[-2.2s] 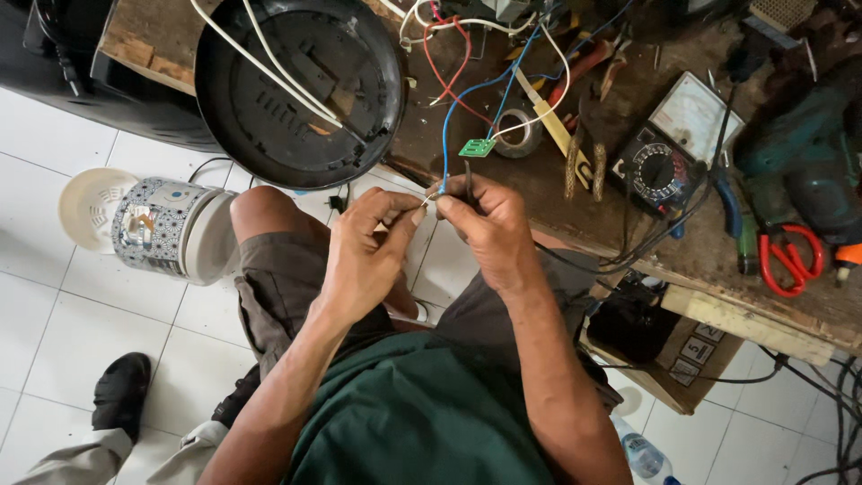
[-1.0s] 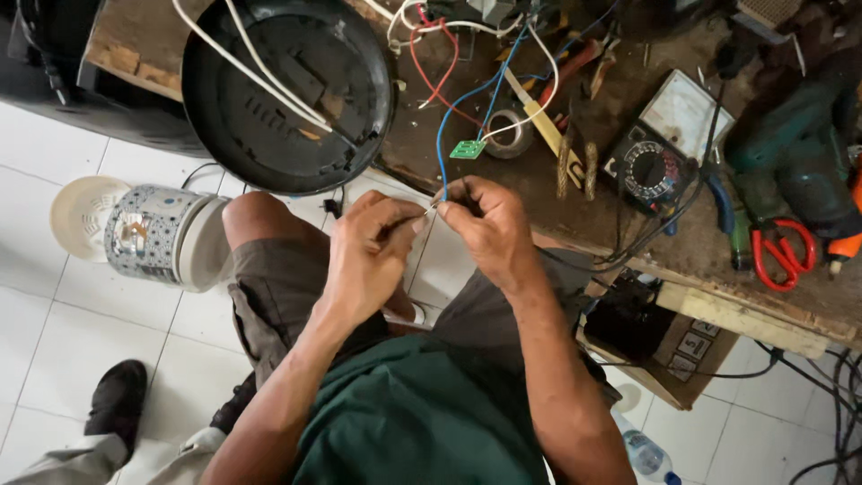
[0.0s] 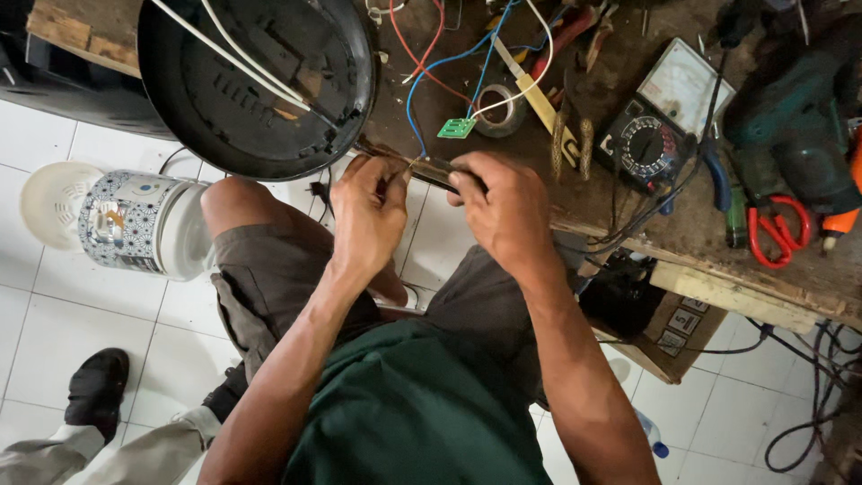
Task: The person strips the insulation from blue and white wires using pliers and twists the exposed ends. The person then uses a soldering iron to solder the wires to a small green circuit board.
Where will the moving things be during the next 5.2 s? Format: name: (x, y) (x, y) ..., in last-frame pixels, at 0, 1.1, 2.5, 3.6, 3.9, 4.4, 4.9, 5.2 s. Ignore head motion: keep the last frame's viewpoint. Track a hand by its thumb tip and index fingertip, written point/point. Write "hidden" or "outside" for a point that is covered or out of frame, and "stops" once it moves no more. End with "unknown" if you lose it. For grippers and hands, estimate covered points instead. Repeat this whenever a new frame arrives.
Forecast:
short blue wire with stripped end: hidden (409, 164) (407, 159) (329, 304) (356, 294) (422, 204) (360, 315) (362, 317)
long blue lead wire: (415, 84) (416, 84) (420, 79) (441, 102) (427, 86) stops
small thin metal tool: (451, 170) (432, 168) (425, 163) (448, 175) (453, 159) (456, 167) (454, 173) (454, 174)
left hand: (406, 173)/(406, 175) (406, 174)/(404, 175) (402, 171)/(410, 162) (406, 222)/(412, 211) (411, 217)/(414, 209) (421, 221)/(423, 214) stops
right hand: (448, 174)/(446, 173) (445, 168)/(439, 177) (436, 177)/(440, 162) (406, 195)/(418, 199) (421, 177)/(424, 180) (431, 181)/(432, 182) (429, 190)/(429, 185) (429, 194)/(429, 189)

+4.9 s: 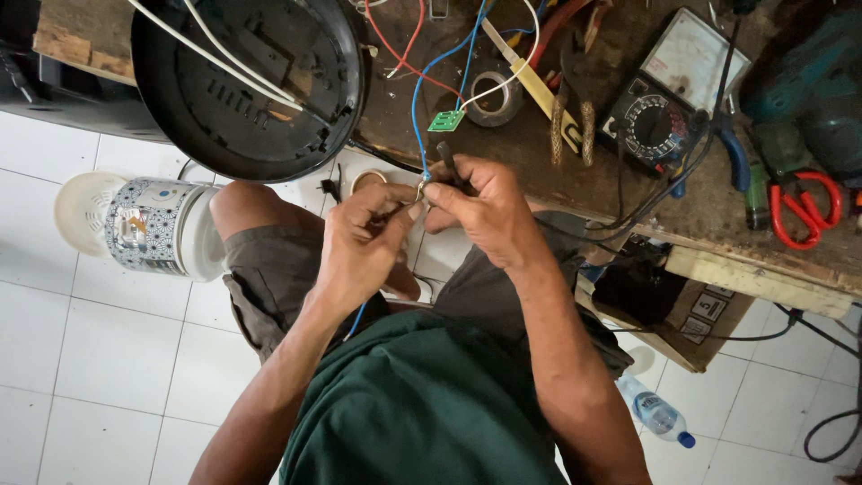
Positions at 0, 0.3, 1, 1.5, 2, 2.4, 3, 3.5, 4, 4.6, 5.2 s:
short blue wire with stripped end: (361, 311) (363, 313) (378, 276) (382, 275) (374, 280) (368, 285) (356, 292) (354, 292) (388, 265) (406, 268) (406, 269)
long blue lead wire: (422, 79) (422, 82) (412, 76) (420, 81) (417, 79) (425, 80) (407, 64) (407, 57) (404, 65) (420, 74) (434, 80)
small thin metal tool: (451, 166) (451, 167) (452, 162) (427, 159) (431, 164) (434, 169) (438, 175) (441, 172) (435, 161) (436, 157) (440, 156)
left hand: (418, 210)/(423, 202) (415, 211)/(417, 203) (415, 172)/(420, 169) (420, 172)/(425, 172) (408, 173)/(420, 167) (412, 174)/(423, 164) (406, 185)/(415, 165) (401, 184)/(404, 162) (414, 163)/(416, 170) (427, 167)/(431, 179) (429, 175)/(438, 174)
right hand: (427, 184)/(427, 179) (427, 188)/(427, 183) (458, 164)/(446, 151) (444, 161)/(432, 162) (417, 176)/(428, 185) (439, 175)/(439, 160) (461, 172)/(453, 158) (434, 186)/(426, 170) (445, 161)/(445, 169) (441, 157)/(445, 168) (437, 156)/(450, 164)

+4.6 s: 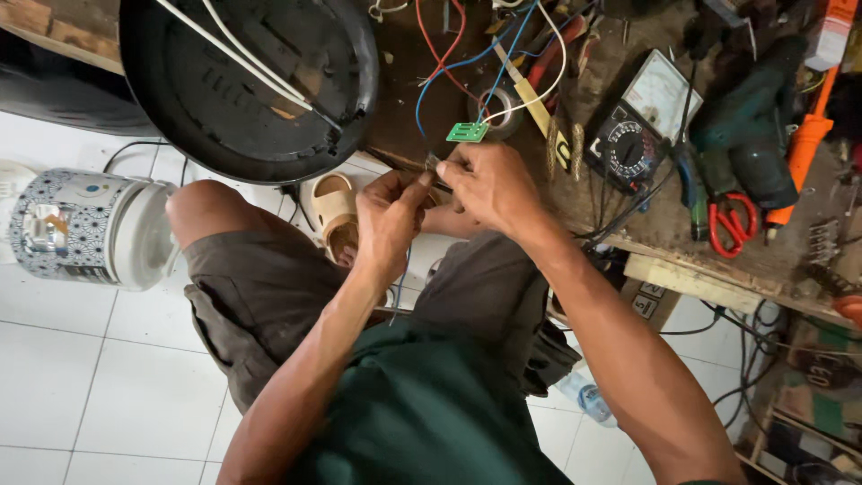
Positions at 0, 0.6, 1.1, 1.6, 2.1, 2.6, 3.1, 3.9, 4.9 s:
pliers with worn brown handles: (564, 143) (564, 143) (564, 143) (564, 143) (564, 143) (564, 143) (564, 143) (564, 143) (593, 177)
short blue wire with stripped end: (403, 276) (403, 277) (403, 278) (385, 302) (363, 331) (378, 313) (381, 313) (370, 327) (335, 320)
long blue lead wire: (426, 85) (439, 92) (452, 86) (480, 96) (449, 93) (462, 95) (437, 84) (452, 98) (439, 84)
small thin metal tool: (436, 167) (439, 166) (505, 239) (485, 212) (459, 186) (475, 181) (471, 177) hidden (445, 128)
left hand: (427, 176)/(429, 188) (430, 184)/(437, 183) (427, 183)/(434, 186) (418, 205)/(423, 207) (433, 220)/(435, 223) (448, 231)/(450, 235) (436, 212)/(436, 191) (438, 222)/(440, 206) (398, 204)/(399, 189)
right hand: (443, 167)/(444, 178) (439, 166)/(448, 174) (442, 169)/(444, 179) (451, 139)/(461, 157) (430, 195)/(433, 196) (441, 196)/(445, 196) (474, 181)/(460, 201) (417, 120)/(413, 108) (619, 174)/(606, 180)

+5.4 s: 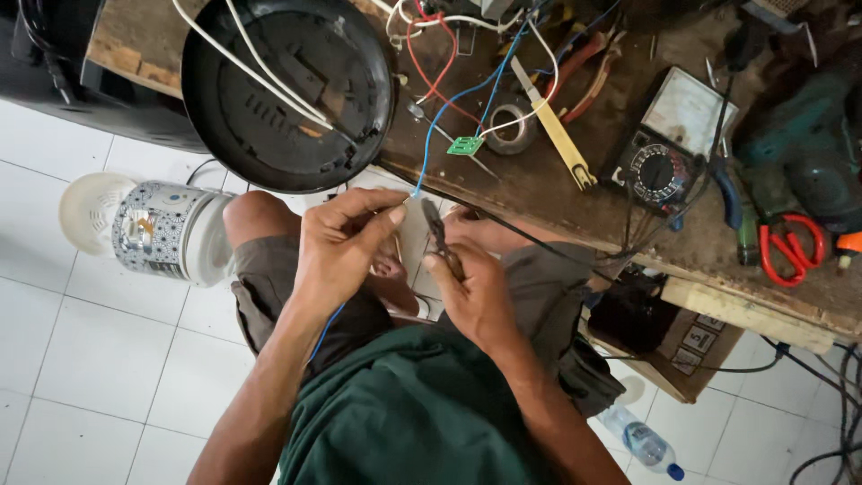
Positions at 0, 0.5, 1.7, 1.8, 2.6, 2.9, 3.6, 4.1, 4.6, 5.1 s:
pliers with worn brown handles: (442, 248) (437, 247) (434, 248) (429, 244) (414, 212) (414, 205) (422, 212) (428, 211) (430, 208) (434, 207)
short blue wire with stripped end: (333, 318) (332, 323) (356, 300) (350, 296) (343, 241) (335, 234) (336, 212) (345, 205) (346, 206) (351, 209)
long blue lead wire: (444, 106) (443, 110) (446, 112) (442, 115) (427, 98) (435, 107) (444, 106) (441, 104) (444, 101) (449, 104)
small thin metal tool: (454, 140) (454, 140) (454, 140) (454, 140) (454, 140) (454, 140) (452, 132) (465, 145) (480, 162) (444, 187)
left hand: (404, 211)/(406, 197) (402, 215)/(409, 203) (390, 214)/(398, 192) (403, 241)/(406, 216) (446, 201)/(441, 210) (421, 184)/(422, 202) (428, 209)/(428, 208) (429, 209)/(434, 209) (432, 203)/(435, 208) (443, 204)/(442, 203)
right hand: (432, 246)/(445, 278) (421, 249)/(439, 271) (406, 244)/(411, 253) (398, 244)/(403, 249) (420, 256)/(423, 266) (427, 272)/(428, 273) (478, 154)/(468, 130) (478, 186)/(487, 147) (505, 187)/(479, 187) (468, 205)/(446, 181)

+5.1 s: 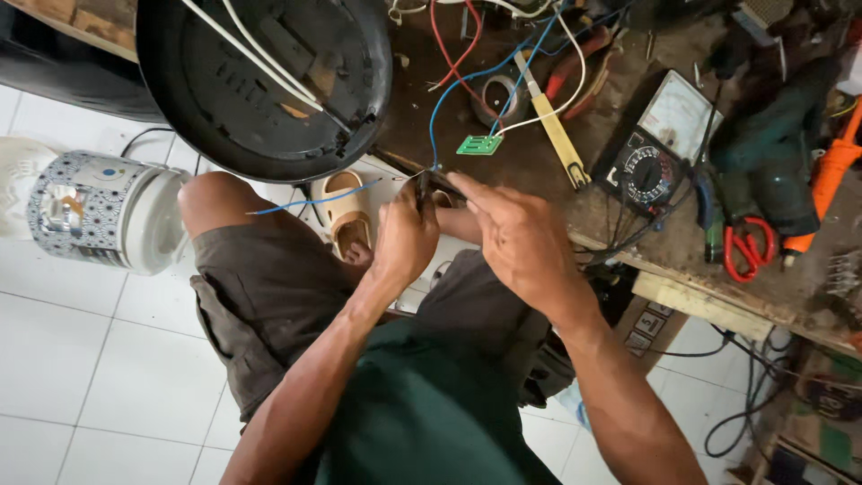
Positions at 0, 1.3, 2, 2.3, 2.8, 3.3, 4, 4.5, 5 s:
pliers with worn brown handles: (422, 199) (434, 200) (425, 200) (424, 226) (555, 188) (579, 151) stops
short blue wire with stripped end: (331, 198) (349, 188) (340, 178) (332, 178) (301, 175) (315, 235) (425, 177) (427, 174) hidden
small thin metal tool: (447, 185) (423, 184) (443, 184) (452, 244) hidden hidden (448, 185) (446, 178) hidden
left hand: (431, 197)/(428, 194) (433, 208)/(426, 201) (430, 203)/(427, 203) (445, 218)/(452, 217) (406, 180)/(415, 159) (423, 199)/(410, 192) (426, 189)/(421, 187) (422, 185)/(425, 189) (424, 185)/(432, 188)
right hand: (469, 204)/(447, 178) (464, 216)/(442, 178) (463, 192)/(455, 182) (429, 291)/(444, 242) (526, 194)/(557, 188) (555, 179)/(561, 149) (456, 173)/(453, 164) (461, 185)/(447, 171) (420, 201)/(443, 178)

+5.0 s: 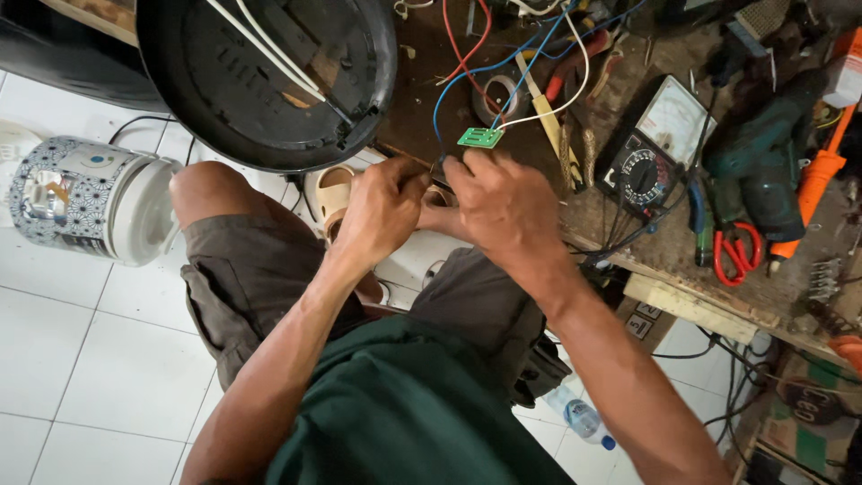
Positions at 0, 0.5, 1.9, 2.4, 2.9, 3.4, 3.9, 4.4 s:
short blue wire with stripped end: hidden hidden (367, 258) (378, 261) (420, 205) (417, 216) (360, 296) (407, 196)
small thin metal tool: hidden hidden (508, 121) (525, 120) (571, 137) stops
left hand: (425, 179)/(433, 183) (417, 183)/(421, 191) (392, 200)/(400, 202) (408, 201)/(413, 205) (425, 214)/(425, 210) (424, 229)/(425, 219) (412, 219)/(414, 203) (416, 215)/(419, 198)
right hand: (423, 194)/(446, 171) (448, 181)/(456, 167) (505, 126)/(495, 94) (513, 144)/(523, 106) (434, 203)/(434, 196) (432, 212)/(428, 210) (523, 138)/(528, 119) (542, 154)/(536, 123)

